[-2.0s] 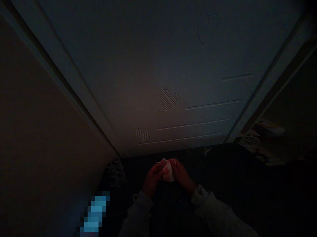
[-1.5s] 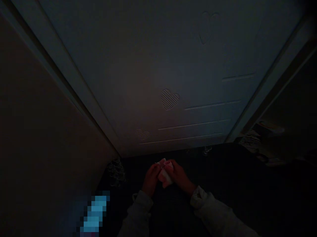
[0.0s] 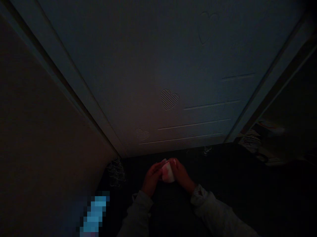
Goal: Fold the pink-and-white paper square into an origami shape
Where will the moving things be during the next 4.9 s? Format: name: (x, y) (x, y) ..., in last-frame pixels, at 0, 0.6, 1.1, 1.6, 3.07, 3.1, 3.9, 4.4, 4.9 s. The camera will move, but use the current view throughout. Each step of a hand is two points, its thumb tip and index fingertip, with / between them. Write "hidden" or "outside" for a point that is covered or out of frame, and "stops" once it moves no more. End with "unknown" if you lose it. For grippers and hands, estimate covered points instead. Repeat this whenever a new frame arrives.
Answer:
right hand: (172, 161)/(169, 163) (166, 167)/(165, 163) (171, 161)/(167, 164) (166, 169)/(165, 162) (167, 165)/(165, 165) stops

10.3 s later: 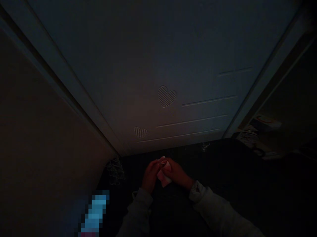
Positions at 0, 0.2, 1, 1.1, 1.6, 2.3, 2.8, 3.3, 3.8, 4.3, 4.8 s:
right hand: (164, 170)/(162, 163) (165, 171)/(161, 163) (164, 167)/(162, 163) (164, 167)/(162, 163) (165, 168)/(162, 162) (167, 162)/(166, 157) (170, 159)/(165, 155) (169, 160)/(163, 159) (166, 163)/(162, 164) (167, 162)/(167, 165) (165, 168)/(161, 164)

